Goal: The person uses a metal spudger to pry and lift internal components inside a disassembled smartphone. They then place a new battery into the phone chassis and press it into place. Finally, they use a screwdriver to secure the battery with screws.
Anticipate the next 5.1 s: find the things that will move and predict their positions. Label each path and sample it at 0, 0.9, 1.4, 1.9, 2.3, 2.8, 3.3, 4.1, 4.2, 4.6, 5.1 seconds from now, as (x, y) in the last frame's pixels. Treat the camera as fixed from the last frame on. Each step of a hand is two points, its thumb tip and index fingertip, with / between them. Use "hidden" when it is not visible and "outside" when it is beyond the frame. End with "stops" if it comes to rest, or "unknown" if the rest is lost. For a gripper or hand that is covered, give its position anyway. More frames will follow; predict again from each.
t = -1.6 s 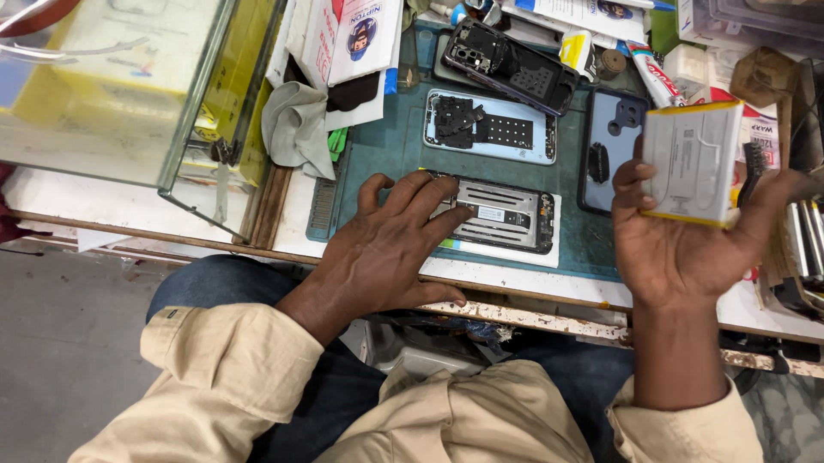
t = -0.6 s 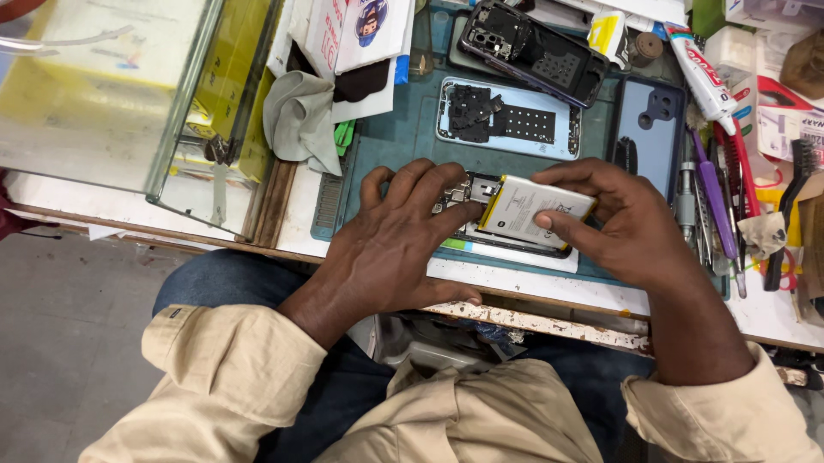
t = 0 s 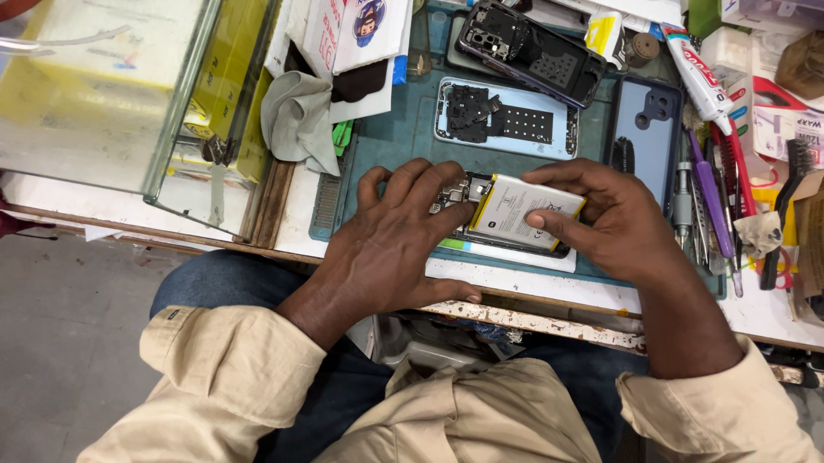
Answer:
white phone battery with yellow edges: (527, 213) (521, 217) (517, 215) (515, 216) (511, 215) stops
left hand: (472, 307)/(466, 212) (470, 299)/(463, 210) (468, 290)/(464, 213) (468, 276)/(457, 209) (460, 255)/(446, 169) (459, 250)/(445, 170) (459, 247)/(445, 171) (458, 245)/(449, 163) (457, 243)/(447, 162) (457, 243)/(441, 158) (456, 244)/(438, 163)
right hand: (534, 221)/(529, 182) (521, 237)/(523, 184) (516, 248)/(521, 182) (514, 248)/(520, 182) (511, 248)/(506, 184) (516, 242)/(507, 193) (538, 248)/(534, 198) (526, 266)/(522, 209) (512, 268)/(509, 204) (512, 200)/(507, 176) (474, 191)/(479, 180)

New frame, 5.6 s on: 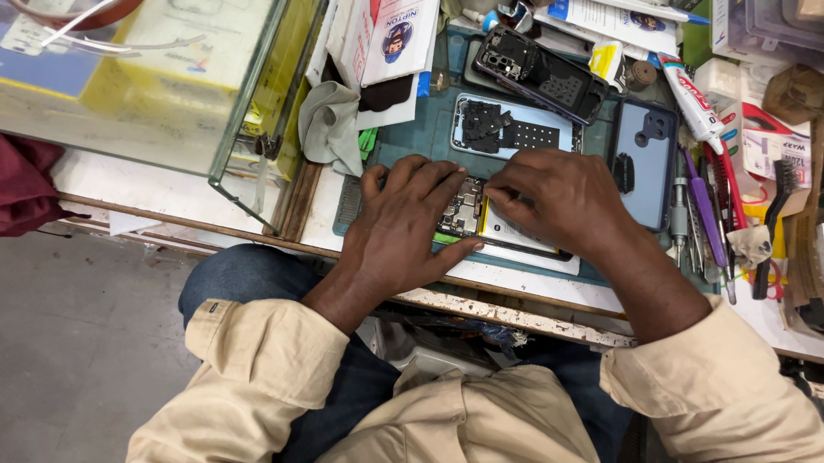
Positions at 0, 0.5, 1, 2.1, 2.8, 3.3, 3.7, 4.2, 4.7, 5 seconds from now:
left hand: (476, 247)/(458, 175) (474, 247)/(460, 172) (475, 248)/(461, 165) (487, 250)/(474, 170) (485, 253)/(469, 171) (484, 253)/(468, 169) (483, 255)/(461, 176) (483, 250)/(468, 181) stops
right hand: (494, 197)/(501, 188) (533, 256)/(511, 226) (531, 249)/(530, 207) (572, 212)/(558, 198) (558, 218)/(517, 186) (516, 201)/(493, 185) (502, 190)/(491, 181) stops

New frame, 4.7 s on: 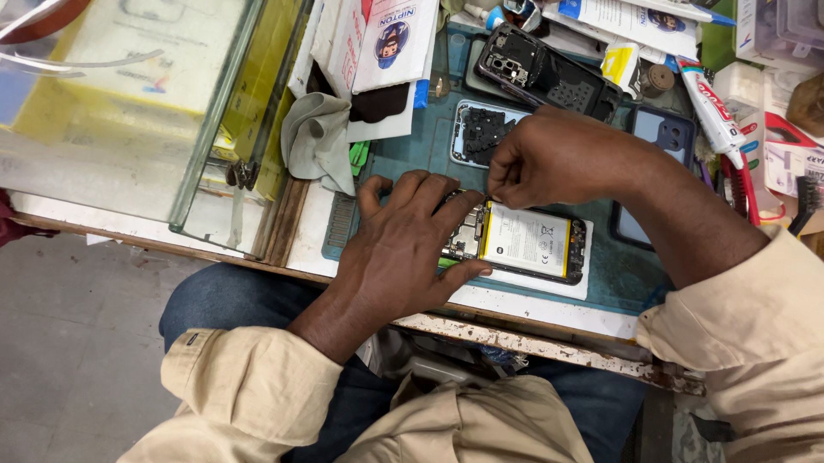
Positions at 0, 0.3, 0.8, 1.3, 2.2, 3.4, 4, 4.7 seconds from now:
right hand: (501, 206)/(500, 193) (500, 201)/(499, 191) (511, 203)/(510, 191) (550, 213)/(546, 199) (574, 215)/(568, 212) (504, 229)/(493, 215) (521, 232)/(489, 212) (511, 219)/(493, 204)

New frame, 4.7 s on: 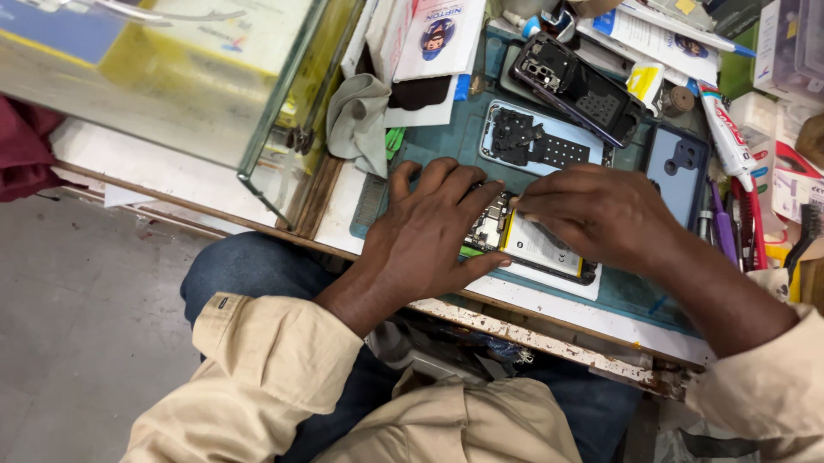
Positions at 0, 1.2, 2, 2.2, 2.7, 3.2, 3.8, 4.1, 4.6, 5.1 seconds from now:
left hand: (502, 266)/(493, 185) (499, 264)/(489, 187) (490, 241)/(497, 219) (487, 226)/(487, 217) (507, 204)/(508, 203) (501, 209)/(497, 212) (502, 213)/(496, 215) (503, 213)/(498, 215) (498, 208)/(494, 216) (500, 214)/(496, 221)
right hand: (534, 218)/(518, 203) (509, 220)/(522, 208) (538, 272)/(532, 249) (533, 289)/(532, 273) (494, 306)/(502, 266) (490, 312)/(507, 268) (482, 318)/(509, 265) stops

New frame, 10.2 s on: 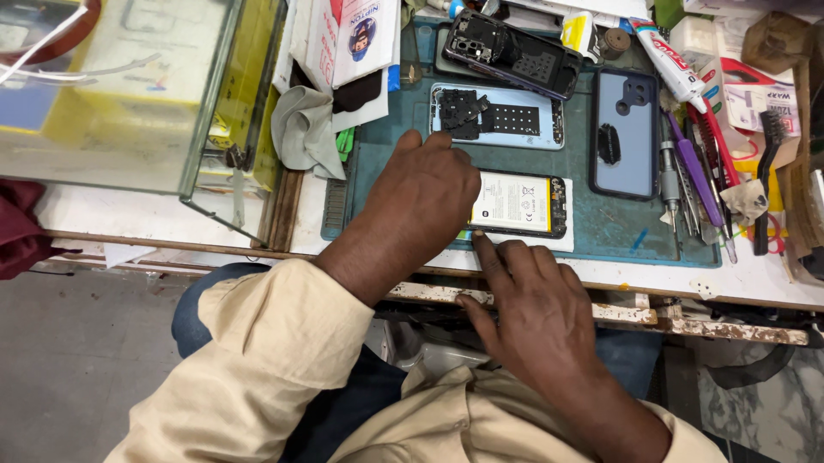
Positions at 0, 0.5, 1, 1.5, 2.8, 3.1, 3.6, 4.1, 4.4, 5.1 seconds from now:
small black phone speaker module: hidden hidden hidden hidden (574, 190) (587, 205) (582, 199) (597, 204) (573, 203) (557, 205)
left hand: (454, 194)/(453, 198) (459, 231)/(462, 204) (450, 249)/(466, 197) (459, 239)/(467, 195) (548, 210)/(548, 205) (542, 220)/(546, 205) (554, 244)/(559, 217) (568, 224)/(578, 197) (549, 251)/(556, 212) (536, 253)/(553, 236)
right hand: (463, 299)/(482, 238) (530, 250)/(518, 182) (544, 248)/(527, 160) (568, 214)/(564, 149) (602, 215)/(613, 167) (601, 202)/(601, 174) (605, 203)/(622, 193) (593, 225)/(609, 181) (581, 212)/(583, 178) (562, 219)/(560, 182)

